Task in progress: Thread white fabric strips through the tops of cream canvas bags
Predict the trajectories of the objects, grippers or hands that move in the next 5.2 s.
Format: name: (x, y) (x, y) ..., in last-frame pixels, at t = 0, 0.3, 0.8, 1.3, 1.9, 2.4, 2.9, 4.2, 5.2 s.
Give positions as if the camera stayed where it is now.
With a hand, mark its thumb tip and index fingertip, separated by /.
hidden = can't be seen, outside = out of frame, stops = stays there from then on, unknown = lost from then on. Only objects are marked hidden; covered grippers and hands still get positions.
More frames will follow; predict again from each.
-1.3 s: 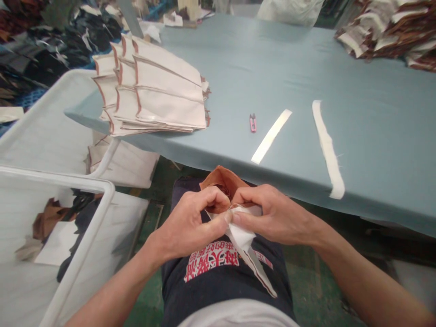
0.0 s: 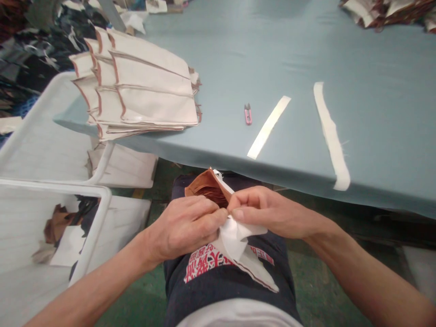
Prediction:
cream canvas bag with brown lining: (232, 234) (232, 232) (231, 224) (234, 238) (233, 229) (237, 225) (229, 219) (211, 223) (73, 163)
left hand: (218, 220)/(227, 224) (220, 217)/(217, 238) (218, 227)/(201, 251) (206, 248)/(193, 259) (201, 215)/(201, 243) (210, 216)/(221, 221) (225, 192)/(207, 212) (163, 208)/(146, 226) outside
right hand: (224, 218)/(236, 226) (238, 221)/(237, 234) (232, 225)/(234, 235) (198, 244)/(225, 244) (219, 224)/(225, 238) (228, 208)/(237, 215) (226, 188)/(223, 184) unknown

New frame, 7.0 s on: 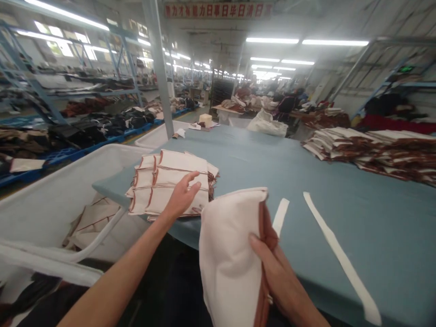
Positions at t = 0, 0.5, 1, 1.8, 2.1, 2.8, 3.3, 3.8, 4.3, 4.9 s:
cream canvas bag with brown lining: (233, 254) (223, 299) outside outside outside outside outside outside outside (261, 324)
left hand: (203, 181)/(203, 176) outside outside/(219, 326) unknown
right hand: (252, 231)/(250, 214) (234, 264)/(220, 256) (266, 290)/(264, 263) outside outside outside outside outside outside (278, 320)/outside

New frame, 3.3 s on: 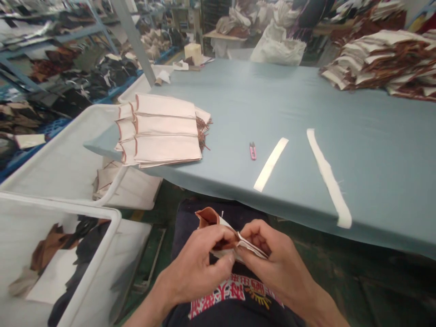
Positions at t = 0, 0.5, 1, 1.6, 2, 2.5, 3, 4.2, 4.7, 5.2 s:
cream canvas bag with brown lining: (228, 245) (225, 244) (250, 251) (238, 229) (232, 224) (231, 238) (248, 232) (247, 227) (245, 215) (239, 205)
white fabric strip: (270, 163) (270, 163) (270, 163) (270, 163) (270, 163) (270, 163) (270, 163) (269, 161) (284, 131) (297, 106)
left hand: (224, 254)/(234, 254) (219, 252)/(229, 258) (242, 241)/(243, 256) (244, 224)/(241, 239) (243, 214)/(238, 235) (232, 220)/(228, 241) (241, 206)/(239, 222) (255, 193)/(257, 186) (254, 194)/(258, 189) (252, 197)/(258, 189)
right hand: (241, 243)/(243, 247) (236, 246)/(239, 244) (251, 240)/(249, 241) (249, 226)/(250, 233) (244, 225)/(247, 233) (247, 249)/(236, 245) (256, 191)/(259, 179) (280, 147)/(277, 152) unknown

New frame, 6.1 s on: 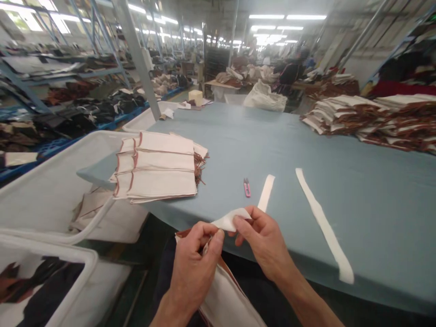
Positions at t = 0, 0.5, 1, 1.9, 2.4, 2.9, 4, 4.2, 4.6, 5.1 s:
cream canvas bag with brown lining: (225, 292) outside (200, 282) (209, 231) (192, 252) (196, 285) outside outside outside outside
white fabric strip: (230, 220) (224, 242) (245, 169) (286, 129) (313, 129) (242, 179) (215, 315) outside outside (214, 306)
short white fabric strip: hidden hidden (221, 205) (223, 189) (222, 193) (221, 204) stops
left hand: (220, 232)/(219, 241) (221, 252)/(222, 255) (211, 221)/(214, 229) (211, 204)/(211, 210) (217, 220)/(212, 201) (204, 242)/(203, 254) (245, 325)/(262, 321) outside outside (170, 316)/outside
right hand: (231, 216)/(232, 223) (221, 247)/(233, 255) (256, 154)/(255, 159) (299, 117)/(297, 120) (311, 119)/(309, 125) (241, 163)/(245, 172) (268, 285)/(259, 280) outside/(250, 311) outside (216, 299)/(217, 316)

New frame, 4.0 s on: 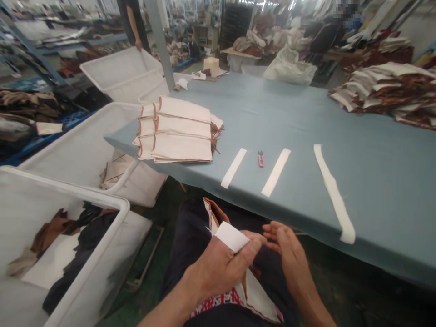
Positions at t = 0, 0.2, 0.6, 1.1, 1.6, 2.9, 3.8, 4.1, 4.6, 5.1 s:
cream canvas bag with brown lining: (242, 272) (251, 282) (249, 280) (221, 260) (222, 255) (223, 242) (218, 236) (226, 249) (226, 248) (215, 239)
white fabric strip: (232, 237) (251, 253) (249, 253) (226, 241) (232, 241) (241, 235) (234, 231) (235, 240) (238, 253) (241, 262)
left hand: (257, 242)/(270, 244) (275, 266)/(287, 273) (273, 263)/(279, 264) (195, 235)/(205, 260) (216, 252)/(216, 266) (232, 222)/(225, 243) (230, 237)/(237, 240) (227, 231)/(231, 235) (237, 228)/(230, 237) (228, 219)/(229, 226)
right hand: (276, 227)/(266, 227) (275, 243)/(261, 236) (254, 248)/(251, 256) (229, 235)/(228, 248) (234, 236)/(235, 249) (236, 228)/(242, 240) (237, 225)/(240, 241) (236, 216)/(242, 237) (230, 236)/(237, 241) (263, 287)/(274, 302)

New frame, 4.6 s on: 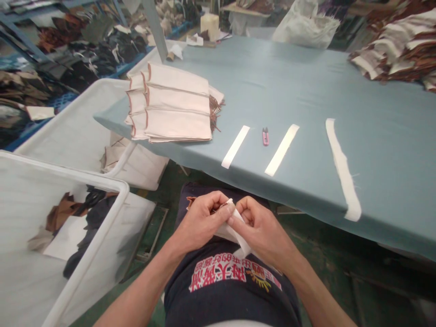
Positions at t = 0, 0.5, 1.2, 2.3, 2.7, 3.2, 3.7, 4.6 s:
cream canvas bag with brown lining: (225, 227) (213, 219) (234, 230) (235, 227) (232, 227) (231, 234) (233, 237) (255, 240)
white fabric strip: (237, 232) (240, 239) (251, 272) (252, 271) (252, 274) (252, 278) (262, 280) (299, 258)
left hand: (236, 207)/(229, 216) (226, 198)/(227, 206) (229, 213)/(229, 225) (234, 226)/(236, 232) (229, 231)/(237, 235) (235, 230)/(222, 244) (242, 231)/(223, 236) (250, 225)/(252, 230)
right hand: (229, 216)/(236, 220) (262, 261)/(271, 274) (221, 234)/(236, 222) (244, 218)/(254, 236) (237, 218)/(252, 236) (245, 232)/(251, 245) (235, 227)/(270, 240) (267, 197)/(267, 212)

